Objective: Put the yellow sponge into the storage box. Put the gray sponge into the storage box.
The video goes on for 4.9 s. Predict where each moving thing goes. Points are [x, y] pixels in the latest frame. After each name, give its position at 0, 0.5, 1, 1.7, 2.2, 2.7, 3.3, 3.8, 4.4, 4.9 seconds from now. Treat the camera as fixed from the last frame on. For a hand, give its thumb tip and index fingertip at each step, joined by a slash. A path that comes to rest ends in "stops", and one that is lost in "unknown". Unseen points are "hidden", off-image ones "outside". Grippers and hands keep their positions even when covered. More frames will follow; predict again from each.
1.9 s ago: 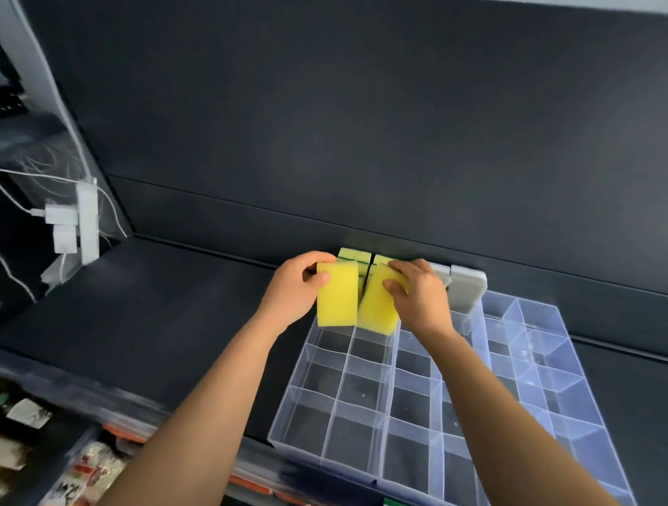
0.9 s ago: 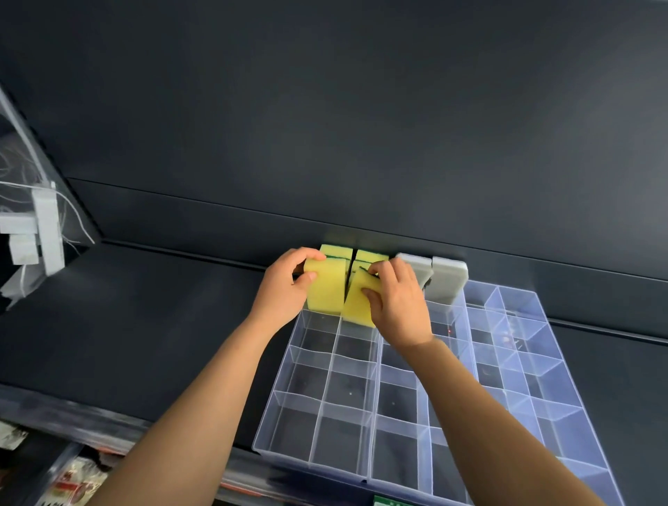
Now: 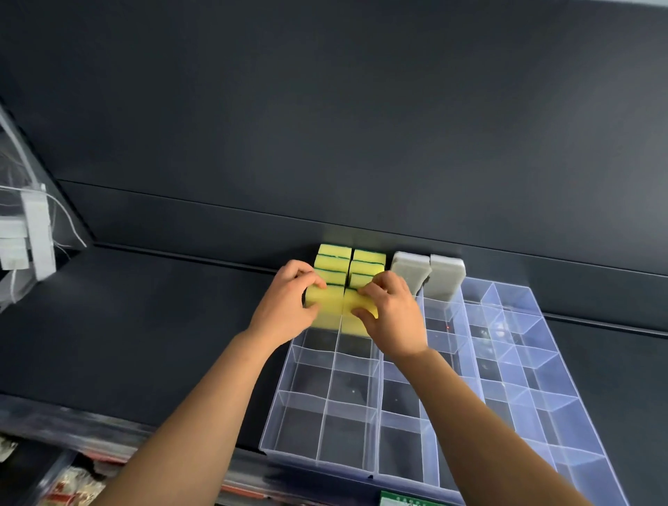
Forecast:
yellow sponge: [359, 312] [360, 309] [354, 304] [346, 298] stops
left hand: [316, 304]/[324, 289] [321, 298]/[325, 284] [384, 312]/[394, 287] outside outside outside outside outside outside outside
right hand: [357, 313]/[363, 297] [359, 305]/[367, 283] [432, 335]/[450, 304] outside outside outside outside outside outside outside

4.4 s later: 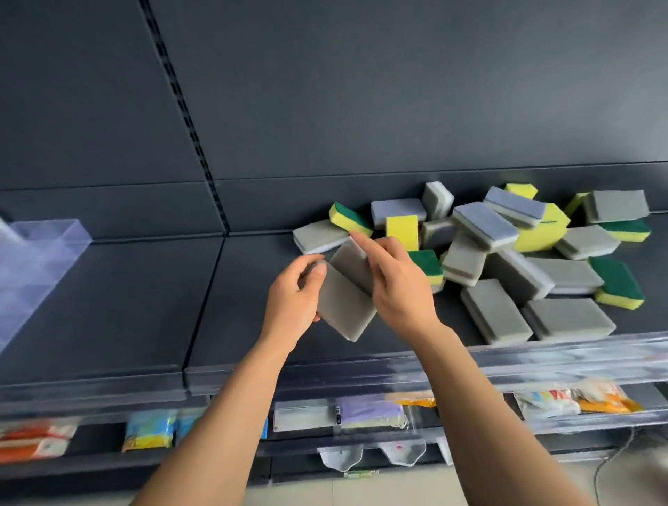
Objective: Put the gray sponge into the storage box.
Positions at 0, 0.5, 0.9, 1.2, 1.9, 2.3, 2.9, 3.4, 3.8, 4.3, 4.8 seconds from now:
gray sponge: [341, 300] [183, 352] outside outside outside outside outside outside outside outside outside
gray sponge: [356, 265] [209, 323] [18, 365] outside outside outside outside outside outside outside hidden
left hand: [320, 263]/[328, 257] [151, 321]/[163, 302] outside outside outside outside outside outside outside outside outside
right hand: [372, 258]/[354, 227] [203, 302]/[194, 277] [12, 347]/[4, 323] outside outside outside outside outside outside outside outside

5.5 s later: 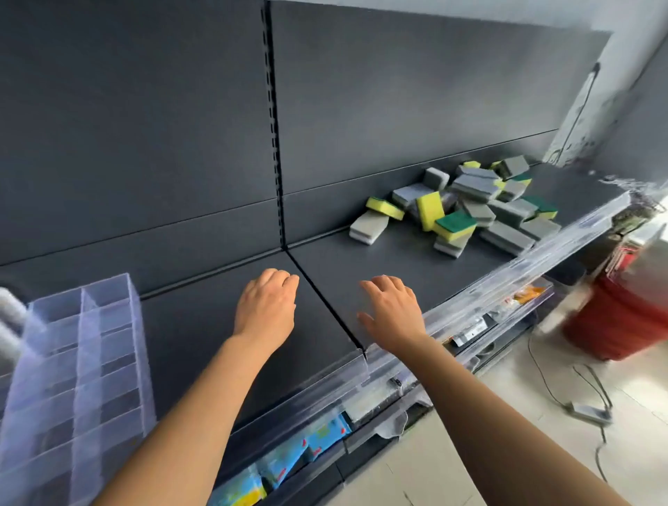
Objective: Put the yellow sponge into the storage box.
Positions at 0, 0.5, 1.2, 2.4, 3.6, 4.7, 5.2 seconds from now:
yellow sponge: [385, 209] [385, 209] [392, 209] [385, 263] outside outside outside
yellow sponge: [455, 225] [455, 225] [450, 223] [430, 240] outside outside outside
left hand: [291, 304]/[293, 282] [384, 265]/[382, 245] [388, 217]/[385, 199] [376, 273]/[372, 266] outside outside outside
right hand: [357, 309]/[360, 280] [442, 283]/[446, 258] [441, 236]/[448, 214] [434, 236]/[425, 223] outside outside outside

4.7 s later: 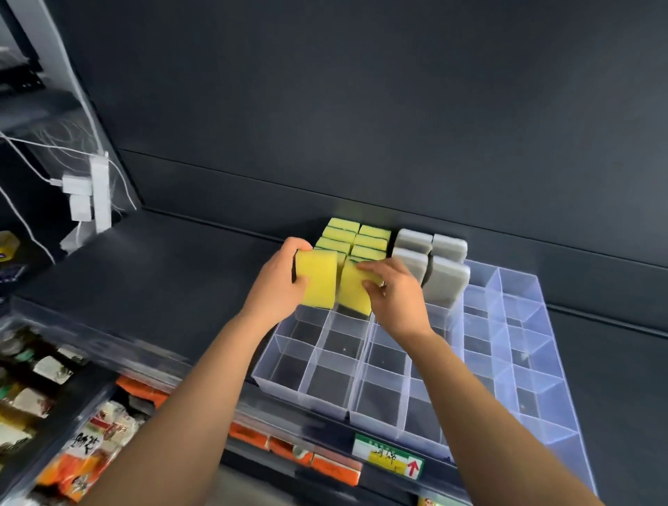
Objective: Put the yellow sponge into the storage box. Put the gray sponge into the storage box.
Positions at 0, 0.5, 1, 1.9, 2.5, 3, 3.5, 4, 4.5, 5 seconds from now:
left hand: [302, 278]/[311, 250] [306, 281]/[317, 261] [308, 285]/[317, 265] [538, 377]/[567, 364] outside outside outside outside outside outside
right hand: [367, 281]/[357, 264] [359, 294]/[360, 279] [359, 294]/[366, 269] [642, 460]/outside outside outside outside outside outside outside

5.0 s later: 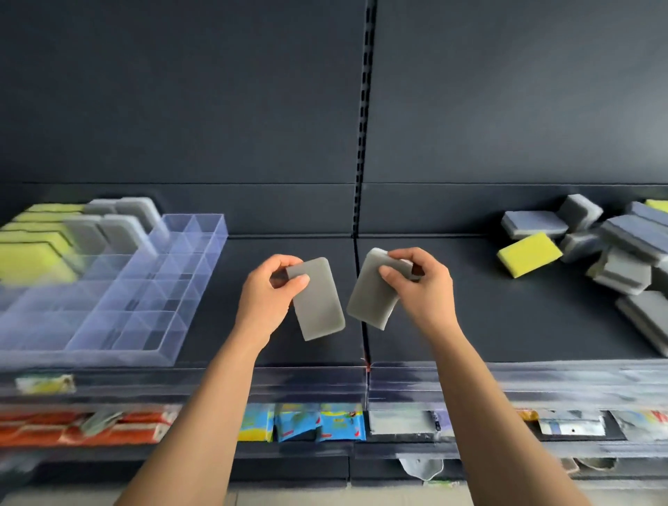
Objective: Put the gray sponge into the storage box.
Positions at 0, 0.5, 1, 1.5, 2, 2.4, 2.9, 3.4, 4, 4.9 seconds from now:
gray sponge: [316, 298] [184, 295] [154, 235] [155, 206] [158, 204] [160, 204] [174, 215] [174, 214] [167, 212] [167, 212]
gray sponge: [377, 288] [239, 288] [197, 223] [194, 201] [196, 208] [201, 219] stops
left hand: [304, 277]/[303, 266] [165, 272]/[158, 262] [138, 223]/[131, 212] [139, 199]/[137, 189] [142, 194]/[142, 186] [144, 196]/[143, 189] [151, 203]/[157, 201] [163, 205]/[164, 196] [250, 245]/[261, 235] [486, 283]/[495, 267]
right hand: [384, 268]/[388, 257] [238, 267]/[241, 255] [193, 211]/[191, 196] [194, 196]/[190, 183] [197, 201]/[190, 189] [201, 207]/[197, 203] [200, 206]/[198, 203] [201, 215]/[203, 195] [287, 266]/[304, 244] [546, 328]/[570, 305]

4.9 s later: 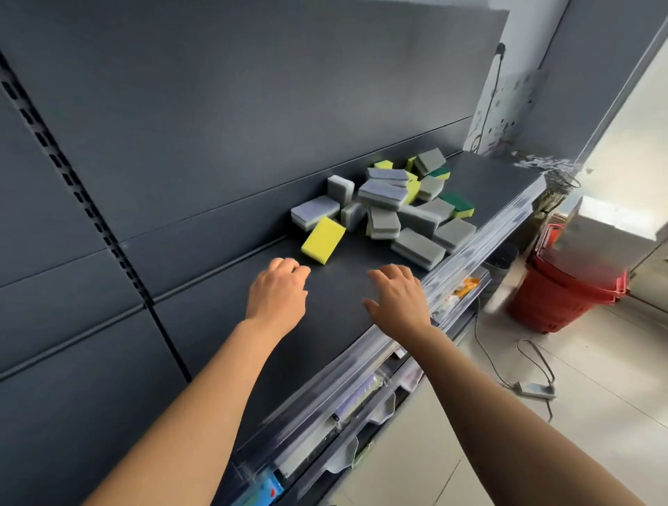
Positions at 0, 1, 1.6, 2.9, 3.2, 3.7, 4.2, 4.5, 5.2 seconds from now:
gray sponge: [314, 211] [319, 219] [312, 215] [131, 334] [26, 395] outside outside outside outside
gray sponge: [383, 222] [383, 217] [357, 228] [214, 316] [133, 345] outside outside outside outside
yellow sponge: [324, 240] [318, 265] [323, 265] [239, 323] stops
left hand: [304, 286]/[304, 267] [345, 225]/[326, 206] [313, 202]/[303, 187] [89, 345]/[76, 325] outside outside outside outside outside
right hand: [362, 297]/[368, 269] [389, 234]/[386, 217] [368, 243]/[360, 223] [207, 300]/[199, 275] [124, 330]/[113, 302] outside outside outside outside

